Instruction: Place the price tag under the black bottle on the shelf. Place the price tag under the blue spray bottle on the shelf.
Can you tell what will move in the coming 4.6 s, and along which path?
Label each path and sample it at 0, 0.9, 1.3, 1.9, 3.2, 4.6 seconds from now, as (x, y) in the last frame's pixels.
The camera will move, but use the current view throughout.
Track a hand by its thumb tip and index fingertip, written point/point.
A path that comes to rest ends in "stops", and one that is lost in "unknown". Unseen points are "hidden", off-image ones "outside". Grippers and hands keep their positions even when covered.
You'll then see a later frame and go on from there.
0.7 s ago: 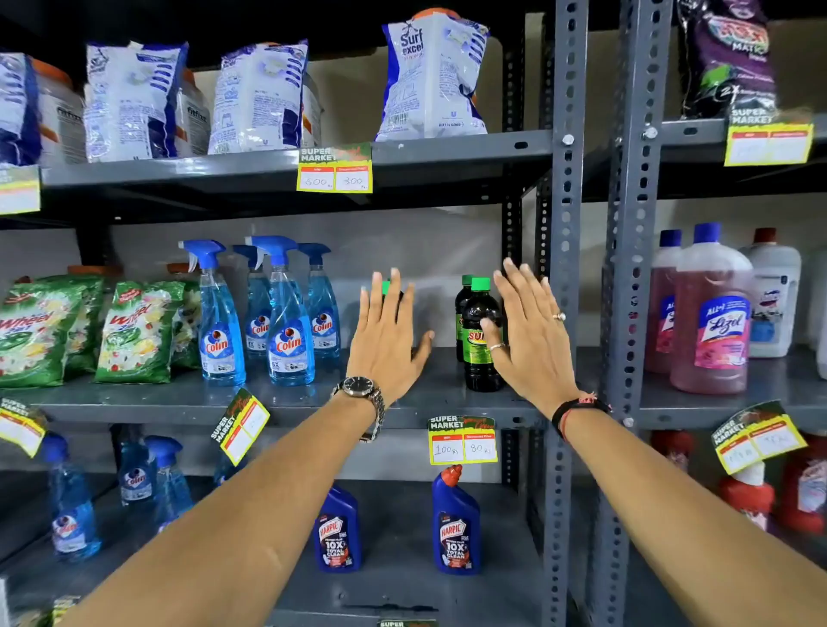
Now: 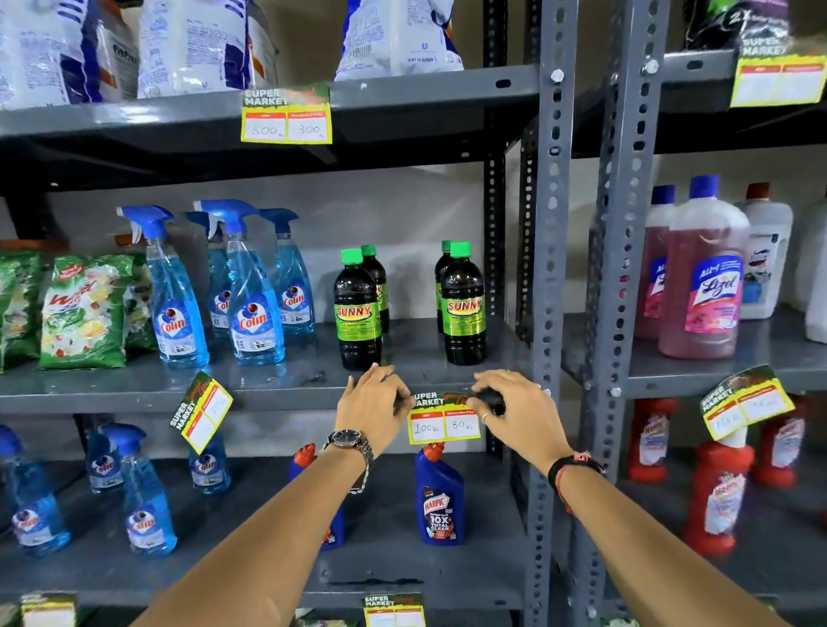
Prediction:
yellow supermarket price tag: (202, 412) (202, 412) (202, 412) (202, 412) (202, 412) (168, 423)
left hand: (411, 397)/(406, 395) (404, 410)/(401, 409) (403, 393)/(400, 394) (413, 388)/(391, 385) (158, 414)/(138, 444) (143, 400)/(144, 403)
right hand: (474, 401)/(476, 392) (474, 409)/(474, 410) (474, 391)/(473, 395) (448, 384)/(470, 368) (281, 373)/(277, 362) (214, 403)/(209, 403)

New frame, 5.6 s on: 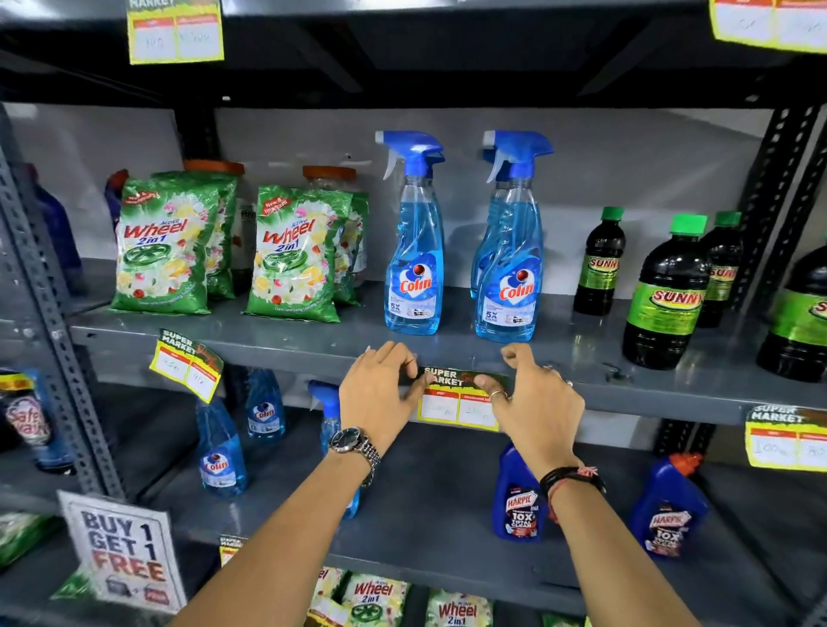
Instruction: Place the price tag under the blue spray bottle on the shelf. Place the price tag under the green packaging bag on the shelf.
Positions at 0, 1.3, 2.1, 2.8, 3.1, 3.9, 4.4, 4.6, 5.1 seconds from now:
yellow supermarket price tag: (459, 399) (393, 394) stops
left hand: (427, 374)/(408, 376) (138, 333)/(153, 328) (145, 326)/(148, 329) (153, 347)/(149, 349) (156, 342)/(149, 344) (158, 343)/(148, 348) (153, 341)/(143, 345) (153, 341)/(140, 345) (160, 342)/(139, 343)
right hand: (484, 375)/(508, 353) (204, 366)/(221, 362) (240, 359)/(227, 347) (232, 366)/(211, 358) (228, 361)/(213, 350) (233, 377)/(218, 354) (230, 368)/(213, 351) (227, 373)/(214, 354) (192, 341)/(224, 339)

